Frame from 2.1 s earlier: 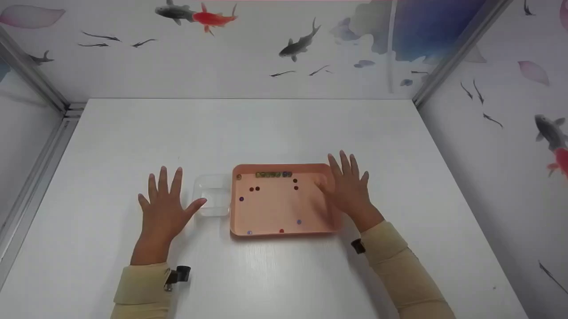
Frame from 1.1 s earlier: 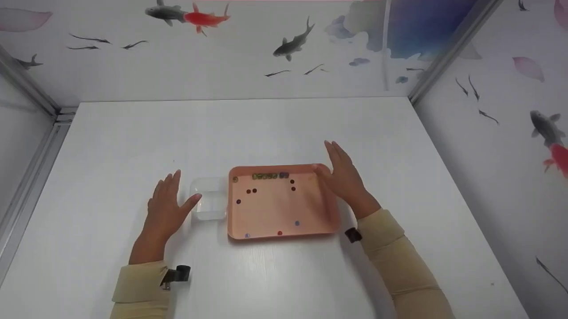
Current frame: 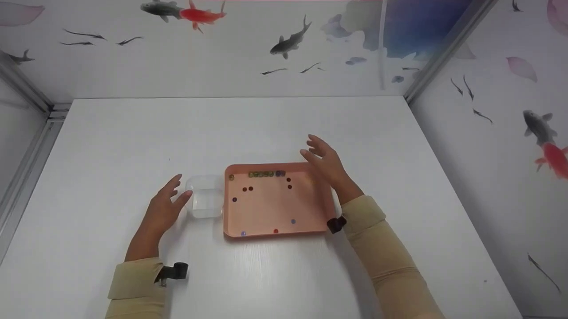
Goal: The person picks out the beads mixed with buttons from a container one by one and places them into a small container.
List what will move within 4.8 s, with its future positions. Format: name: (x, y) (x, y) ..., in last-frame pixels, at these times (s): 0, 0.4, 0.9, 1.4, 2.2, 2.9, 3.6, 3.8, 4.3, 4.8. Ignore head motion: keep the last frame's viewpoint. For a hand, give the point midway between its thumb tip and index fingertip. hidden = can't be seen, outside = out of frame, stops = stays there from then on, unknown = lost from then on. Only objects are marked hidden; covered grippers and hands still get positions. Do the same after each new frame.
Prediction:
right hand: (309, 145) (303, 151) (297, 156) (294, 161) (288, 169) (287, 173) stops

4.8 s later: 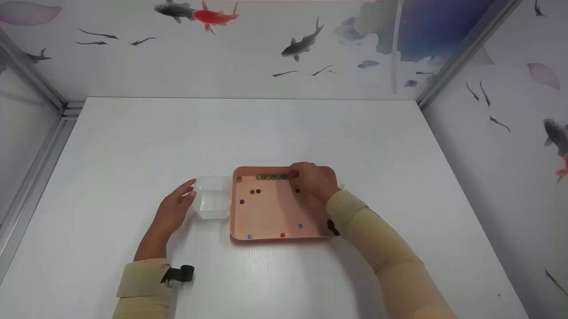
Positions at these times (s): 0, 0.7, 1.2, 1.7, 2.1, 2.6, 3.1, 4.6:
gray-blue glass bead: (291, 177) (288, 172) (286, 167) (279, 164) (272, 166) (260, 170) (245, 174) (218, 186)
right hand: (296, 180) (292, 174) (288, 165) (281, 161) (275, 163) (262, 166) (249, 173) (223, 187)

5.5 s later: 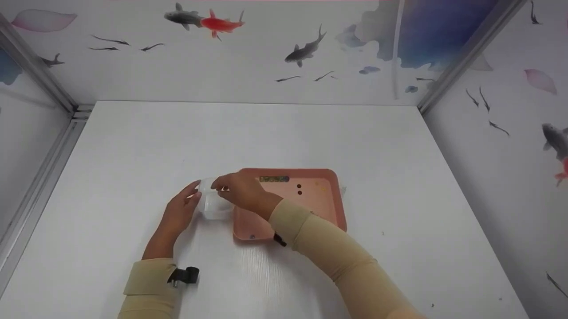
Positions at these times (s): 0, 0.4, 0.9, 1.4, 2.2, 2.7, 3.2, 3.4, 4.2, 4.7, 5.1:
gray-blue glass bead: (217, 191) (217, 192) hidden hidden (231, 205) stops
right hand: (221, 191) (220, 193) (217, 189) (216, 181) (233, 173) (248, 165) (265, 155) (270, 153) (286, 154) (291, 156) (293, 157)

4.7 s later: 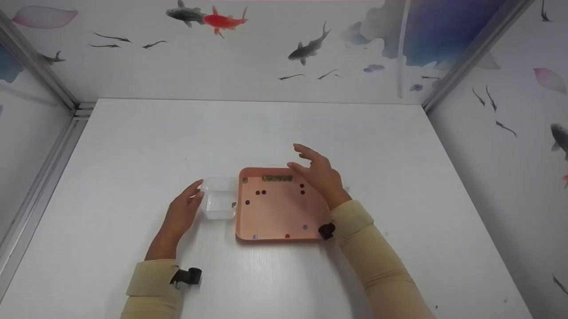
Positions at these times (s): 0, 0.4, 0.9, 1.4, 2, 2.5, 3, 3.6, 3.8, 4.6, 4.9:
right hand: (295, 155) (296, 156) (300, 158) (298, 164) (296, 172) (295, 176) (294, 179) stops

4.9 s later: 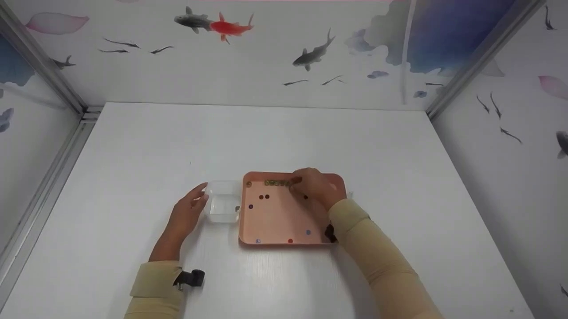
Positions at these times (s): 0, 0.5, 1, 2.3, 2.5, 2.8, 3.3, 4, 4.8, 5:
blue glass bead: (292, 183) (290, 180) (287, 176) (274, 174) (270, 176) (262, 180) (248, 186) (232, 190) (225, 195) (224, 196)
right hand: (295, 186) (295, 180) (290, 178) (276, 173) (272, 174) (265, 179) (250, 186) (236, 191) (229, 195) (228, 196)

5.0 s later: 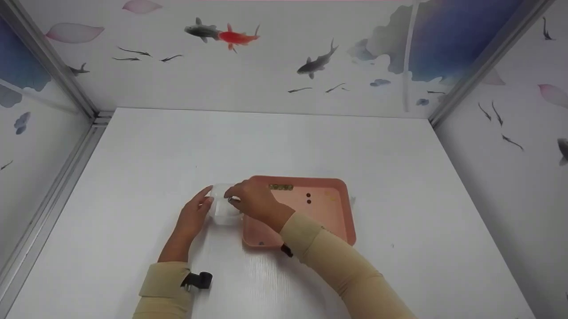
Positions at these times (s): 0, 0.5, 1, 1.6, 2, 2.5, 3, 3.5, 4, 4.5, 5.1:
blue glass bead: (229, 198) (228, 201) (228, 222) stops
right hand: (232, 199) (231, 200) (229, 199) (228, 194) (236, 190) (249, 180) (261, 172) (271, 166) (282, 161) (291, 156) (299, 157)

